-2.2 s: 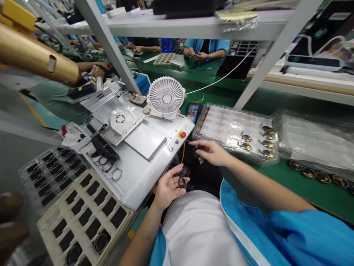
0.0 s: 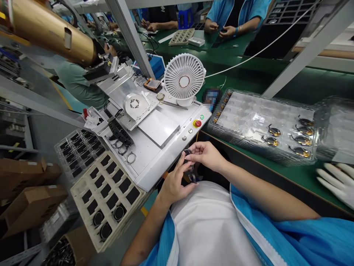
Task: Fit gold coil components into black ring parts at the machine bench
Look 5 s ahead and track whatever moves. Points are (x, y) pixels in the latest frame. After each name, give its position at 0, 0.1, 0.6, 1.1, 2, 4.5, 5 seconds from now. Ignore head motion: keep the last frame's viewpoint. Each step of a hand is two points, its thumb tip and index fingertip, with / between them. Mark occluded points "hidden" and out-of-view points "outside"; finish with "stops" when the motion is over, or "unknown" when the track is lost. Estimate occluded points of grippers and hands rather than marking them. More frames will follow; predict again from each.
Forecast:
black ring housing: (191, 176) (190, 175) (178, 167) (178, 169) (170, 162) hidden hidden
black disc with gold coil: (188, 153) (188, 152) (180, 165) (178, 169) (171, 161) hidden hidden
left hand: (195, 184)/(191, 162) (195, 183)/(192, 160) (181, 176)/(173, 160) (182, 180)/(172, 163) (175, 168)/(166, 158) (129, 216)/(125, 211) (122, 214)/(127, 220)
right hand: (184, 160)/(187, 155) (184, 160)/(188, 155) (178, 168)/(186, 165) (179, 172)/(184, 163) (165, 164)/(176, 161) unknown

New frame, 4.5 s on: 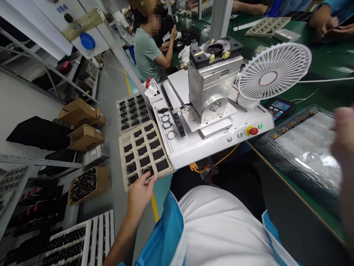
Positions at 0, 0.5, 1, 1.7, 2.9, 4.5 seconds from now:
black ring housing: (215, 50) (209, 53) (207, 31) (248, 68) hidden hidden
left hand: (154, 178)/(150, 172) (150, 173)/(150, 179) (143, 171)/(144, 177) (151, 169)/(151, 174) (140, 170)/(139, 176) (218, 86)/(217, 51)

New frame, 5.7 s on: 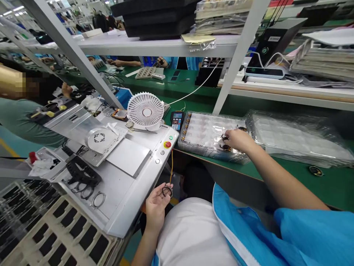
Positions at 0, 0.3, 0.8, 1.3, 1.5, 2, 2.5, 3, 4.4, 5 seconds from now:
black ring housing: (166, 192) (169, 192) (173, 201) (159, 209) (156, 205) (148, 209) (170, 203) (168, 203) (153, 201) (139, 198)
black disc with gold coil: (225, 139) (224, 138) (187, 161) (156, 187) (154, 186) (141, 188) (157, 175) (160, 179) (152, 201) (137, 199)
left hand: (168, 195)/(164, 184) (171, 196)/(166, 185) (178, 210)/(170, 186) (161, 221)/(156, 186) (155, 214)/(156, 186) (152, 218)/(143, 190) (178, 209)/(160, 184) (174, 210)/(163, 187) (159, 209)/(145, 197) (144, 203)/(134, 194)

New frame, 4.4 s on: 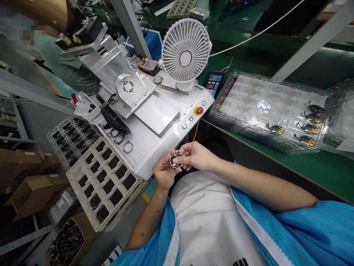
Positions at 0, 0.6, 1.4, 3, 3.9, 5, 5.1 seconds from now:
black ring housing: (176, 160) (162, 154) (172, 153) hidden hidden hidden hidden
black ring housing: hidden hidden hidden (98, 47) outside (192, 150) (188, 158)
black ring housing: (95, 200) (95, 200) (95, 200) (85, 205) hidden (90, 35) (90, 35)
black disc with gold coil: (176, 160) (163, 154) (172, 153) hidden hidden hidden hidden
left hand: (181, 169)/(168, 155) (167, 160)/(158, 149) (180, 158)/(166, 144) (91, 203)/(93, 200) (97, 43)/(106, 58) (184, 163)/(182, 150) (187, 162)/(185, 148)
right hand: (169, 165)/(180, 158) (164, 136)/(176, 135) (168, 157)/(179, 155) (174, 65)/(175, 63) (105, 23)/(101, 0) (193, 158)/(187, 130) (189, 170)/(184, 140)

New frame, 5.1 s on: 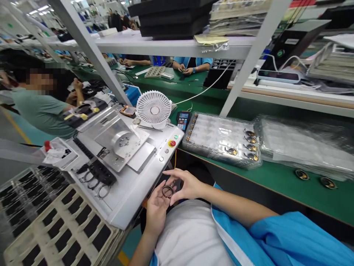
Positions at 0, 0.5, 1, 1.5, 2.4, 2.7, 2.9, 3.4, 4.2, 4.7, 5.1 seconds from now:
black ring housing: (168, 191) (165, 191) (169, 203) (157, 209) (160, 206) (171, 202) (170, 202) (163, 198) (156, 196) stops
black disc with gold coil: (232, 151) (230, 148) (187, 170) (151, 180) (142, 184) (160, 175) (160, 176) (162, 181) (155, 194) stops
left hand: (167, 196)/(165, 181) (166, 193)/(164, 182) (164, 210)/(170, 183) (155, 224)/(149, 182) (167, 214)/(145, 186) (177, 210)/(164, 183) (176, 213)/(164, 185) (167, 207)/(157, 186) (162, 206)/(148, 191) (159, 207)/(146, 192) (162, 204)/(149, 193)
right hand: (169, 205)/(162, 174) (228, 149)/(226, 144) (193, 168)/(193, 172) (153, 178)/(150, 177) (151, 169)/(157, 166) (156, 178)/(158, 177) (157, 179)/(162, 178) (159, 184)/(166, 182) (152, 200)/(159, 189) (146, 206)/(158, 191) (145, 202)/(160, 193)

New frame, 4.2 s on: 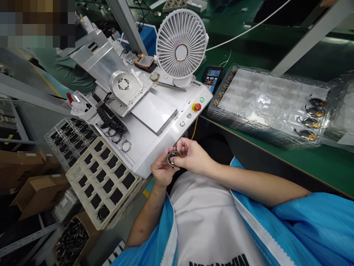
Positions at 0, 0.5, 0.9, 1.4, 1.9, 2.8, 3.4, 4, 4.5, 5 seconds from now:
black ring housing: (174, 158) (171, 159) (174, 158) (167, 154) (169, 152) hidden hidden hidden hidden hidden
black ring housing: hidden hidden hidden hidden hidden hidden (112, 35) (110, 39) (136, 24) (161, 97)
black ring housing: (103, 212) (103, 212) (103, 212) (103, 212) (103, 212) (103, 212) (104, 214) (82, 176) hidden hidden
black disc with gold coil: (175, 157) (172, 159) (174, 157) (167, 154) (169, 152) hidden hidden hidden hidden hidden
left hand: (180, 167)/(166, 152) (177, 168)/(164, 153) (180, 166)/(167, 154) (175, 160)/(159, 144) (177, 157)/(161, 141) (166, 164)/(163, 157) (111, 208)/(113, 220) (80, 185)/(88, 185) (85, 35)/(95, 52) (121, 84)/(96, 37)
right hand: (171, 161)/(178, 152) (165, 165)/(176, 154) (165, 162)/(178, 156) (174, 106)/(180, 108) (165, 154)/(177, 153) unknown

